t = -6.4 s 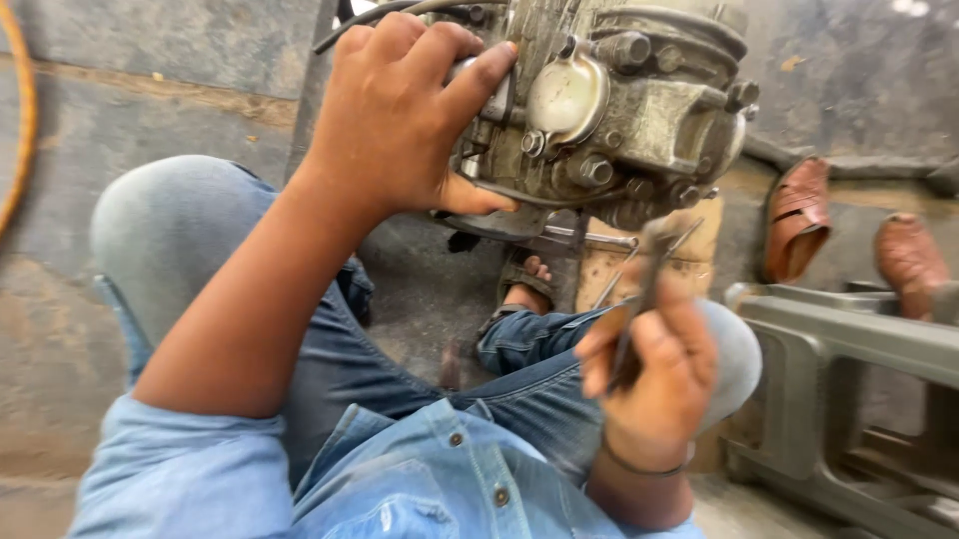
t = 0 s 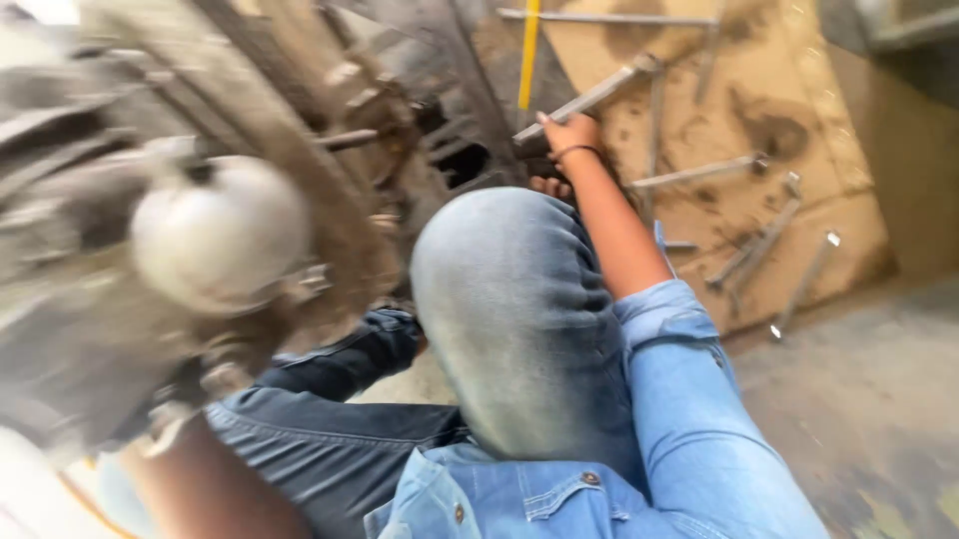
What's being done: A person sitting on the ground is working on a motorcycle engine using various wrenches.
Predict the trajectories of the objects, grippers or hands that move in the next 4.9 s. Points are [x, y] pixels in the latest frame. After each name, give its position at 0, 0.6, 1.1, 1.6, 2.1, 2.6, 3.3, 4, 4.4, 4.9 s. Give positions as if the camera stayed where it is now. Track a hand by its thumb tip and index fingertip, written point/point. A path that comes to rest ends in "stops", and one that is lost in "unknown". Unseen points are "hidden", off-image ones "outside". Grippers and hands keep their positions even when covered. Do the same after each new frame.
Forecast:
long offset ring wrench: [581, 105] outside [455, 340] [386, 339] [362, 321] [396, 325] [393, 333] [414, 314] [414, 320] [405, 304]
right hand: [536, 119]/[544, 137] outside [464, 329]/[455, 340] [389, 337]/[374, 334] [368, 297]/[353, 305] [381, 297]/[376, 301] [362, 312]/[387, 314] [384, 314]/[396, 300] [389, 321]/[396, 301] [370, 316]/[382, 309]

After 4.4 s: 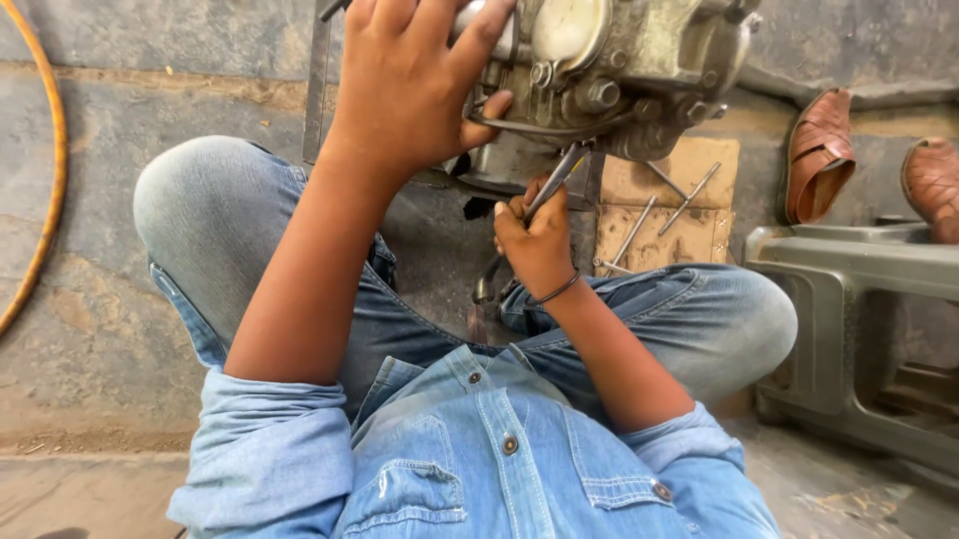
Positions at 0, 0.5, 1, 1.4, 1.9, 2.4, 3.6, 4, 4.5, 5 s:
long offset ring wrench: [526, 220] [512, 207] [514, 185] [507, 181] [499, 199] [500, 197] [499, 198] [545, 225] [551, 224] [546, 204]
left hand: [488, 106]/[498, 2] [473, 215]/[475, 223] [474, 185]/[456, 209] [468, 209]/[445, 204] [479, 216]/[459, 225] [476, 219]/[458, 214] [475, 219]/[470, 217] [529, 252]/[542, 246] [555, 240]/[554, 210] [548, 248]/[524, 198]
right hand: [500, 208]/[529, 197] [507, 191]/[507, 195] [543, 155]/[506, 174] [537, 144]/[504, 163] [541, 164]/[509, 178] [569, 169]/[515, 184] [577, 167]/[519, 187] [545, 191]/[529, 215] [572, 194]/[577, 193] [591, 179]/[560, 182]

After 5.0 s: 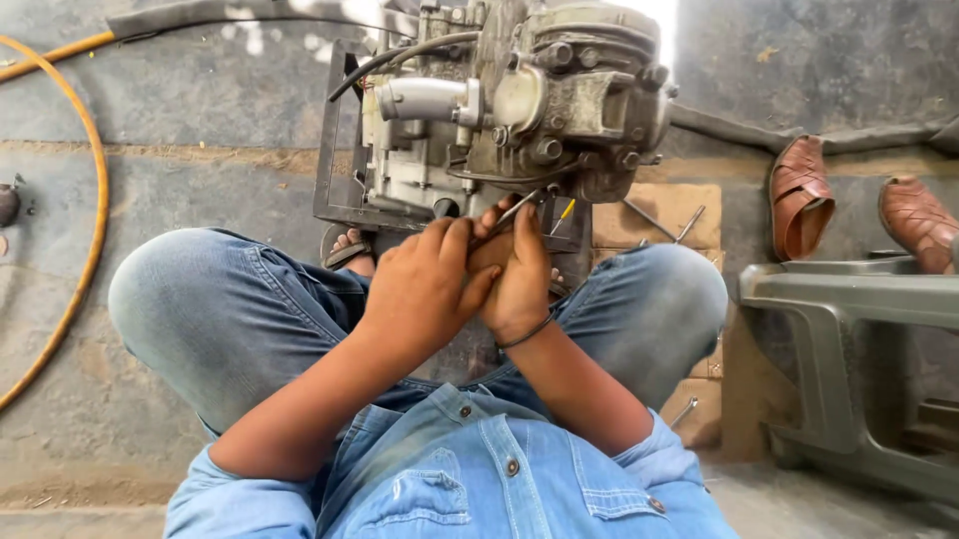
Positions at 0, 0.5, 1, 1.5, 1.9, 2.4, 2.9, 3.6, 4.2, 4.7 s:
long offset ring wrench: [487, 232] [534, 246] [490, 238] [541, 242] [513, 240] [553, 255] [519, 250] [586, 258] [472, 237] [580, 252]
left hand: [489, 274]/[464, 226] [478, 263]/[460, 212] [518, 315]/[527, 272] [507, 291]/[507, 265] [518, 286]/[515, 257] [501, 294]/[501, 271] [511, 301]/[511, 281] [499, 302]/[504, 286] [494, 325]/[511, 321] [501, 335]/[505, 324]
right hand: [531, 207]/[502, 211] [533, 206]/[524, 219] [513, 215]/[483, 225] [528, 207]/[528, 217] [529, 219]/[506, 235] [536, 207]/[531, 227] [520, 228]/[504, 244] [547, 216]/[556, 230] [531, 196]/[492, 212] [543, 213]/[556, 214]

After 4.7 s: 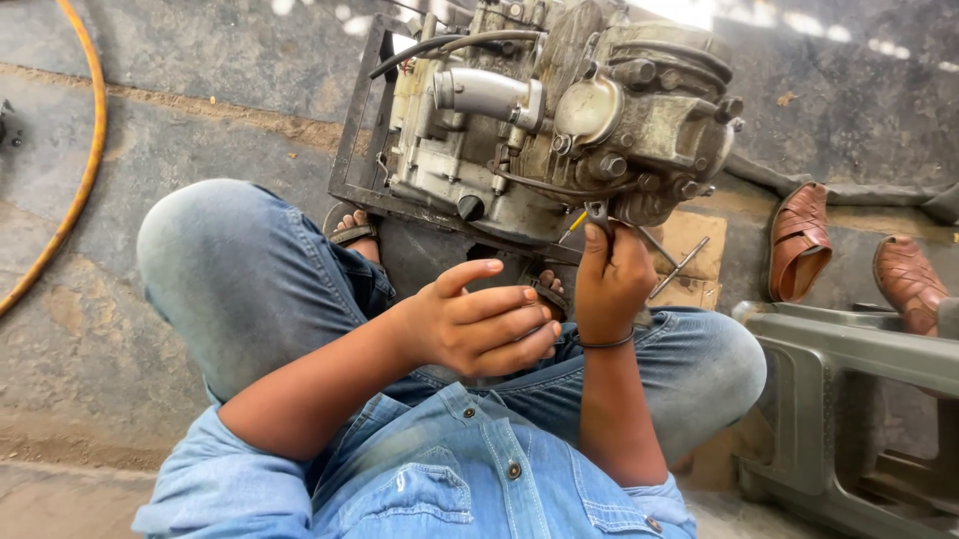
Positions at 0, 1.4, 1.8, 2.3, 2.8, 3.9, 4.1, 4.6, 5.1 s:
long offset ring wrench: [617, 266] [541, 240] [619, 281] [475, 263] [626, 273] [619, 281] [580, 287] [518, 289] [530, 302]
left hand: [545, 336]/[553, 324] [560, 320]/[568, 277] [532, 281]/[530, 246] [551, 315]/[565, 283] [533, 301]/[532, 270] [540, 297]/[539, 275] [542, 286]/[538, 250] [516, 281]/[521, 259] [539, 311]/[529, 287]
right hand: [588, 224]/[597, 226] [572, 217]/[525, 223] [588, 233]/[586, 242] [554, 227]/[531, 226] [581, 221]/[585, 226] [573, 240]/[590, 242] [573, 271]/[562, 266] [514, 319]/[519, 291] [579, 216]/[586, 223]

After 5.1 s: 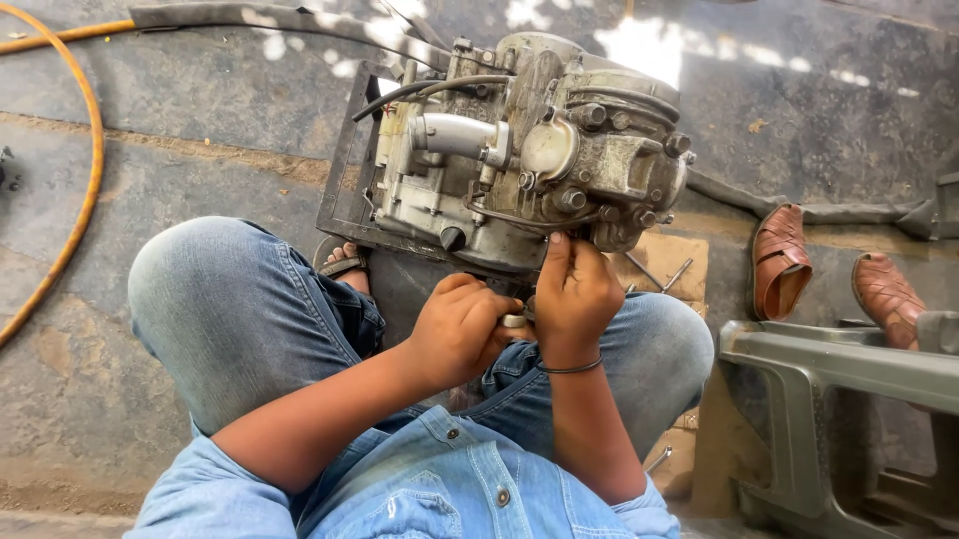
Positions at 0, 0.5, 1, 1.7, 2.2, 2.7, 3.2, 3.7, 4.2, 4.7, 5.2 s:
long offset ring wrench: [502, 320] [443, 425] outside outside [431, 363] [438, 325] [445, 379] [445, 379] [445, 379] [445, 379] hidden
left hand: [523, 328]/[512, 305] [528, 374]/[512, 346] [507, 374]/[485, 350] [515, 379]/[494, 352] [508, 297]/[496, 289] [480, 270]/[467, 262] [536, 249]/[540, 267] [547, 232]/[570, 230] [547, 255]/[557, 220] [536, 247]/[556, 207] [520, 232]/[558, 208]
right hand: [557, 235]/[565, 240] [546, 217]/[552, 229] [553, 216]/[561, 236] [552, 218]/[566, 213] [538, 220]/[554, 212] [547, 215]/[554, 224] [552, 214]/[564, 208] [560, 213]/[568, 223] [550, 214]/[562, 222] [544, 213]/[556, 207] [544, 216]/[553, 214]

